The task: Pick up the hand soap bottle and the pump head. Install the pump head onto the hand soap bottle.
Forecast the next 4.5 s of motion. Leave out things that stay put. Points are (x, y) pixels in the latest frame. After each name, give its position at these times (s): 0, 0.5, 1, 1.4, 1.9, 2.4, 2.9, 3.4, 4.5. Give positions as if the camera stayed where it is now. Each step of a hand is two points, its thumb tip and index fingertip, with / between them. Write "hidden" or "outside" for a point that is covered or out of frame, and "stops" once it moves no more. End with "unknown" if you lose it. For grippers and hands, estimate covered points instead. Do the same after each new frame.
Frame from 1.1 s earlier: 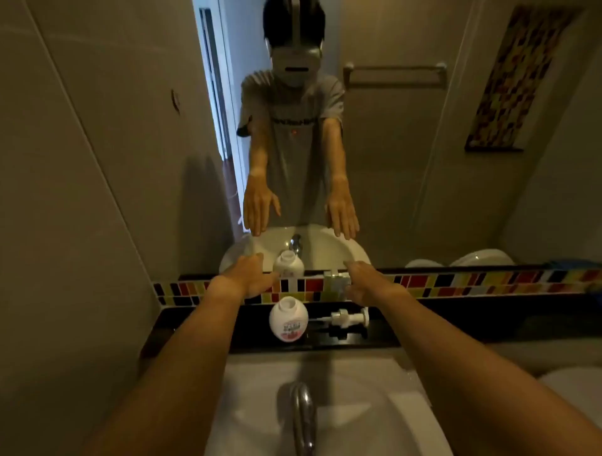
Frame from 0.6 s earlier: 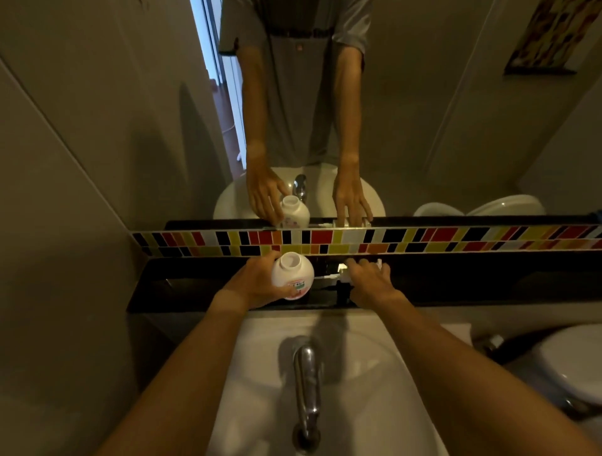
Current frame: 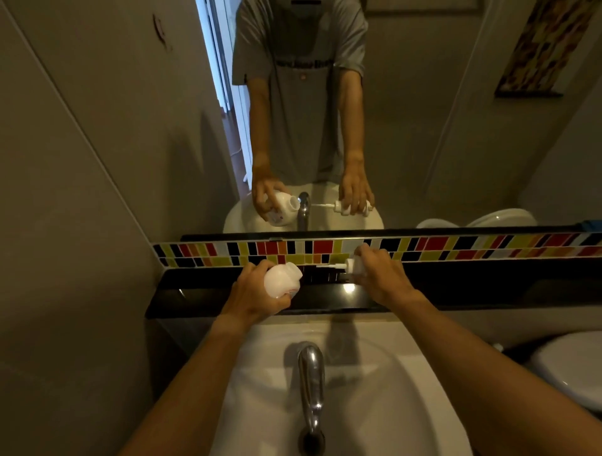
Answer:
white hand soap bottle with pink label: (281, 281) (309, 295) (307, 295) (319, 292) (312, 278) (319, 272) (323, 279) stops
white soap pump head: (357, 267) (348, 274) (332, 263) (342, 243) (333, 231) (338, 226) (346, 228) (339, 225) (324, 223)
left hand: (293, 299)/(276, 268) (320, 314)/(307, 271) (328, 299)/(309, 263) (329, 283)/(315, 260) (327, 271)/(309, 248) (335, 263)/(314, 243) (333, 264)/(323, 249) (327, 258)/(323, 253) (321, 268)/(318, 252)
right hand: (348, 279)/(354, 255) (341, 290)/(334, 260) (320, 291)/(317, 253) (336, 258)/(330, 250) (342, 248)/(338, 246) (331, 236)/(331, 239) (324, 234)/(319, 244) (327, 240)/(319, 238) (323, 238)/(314, 237)

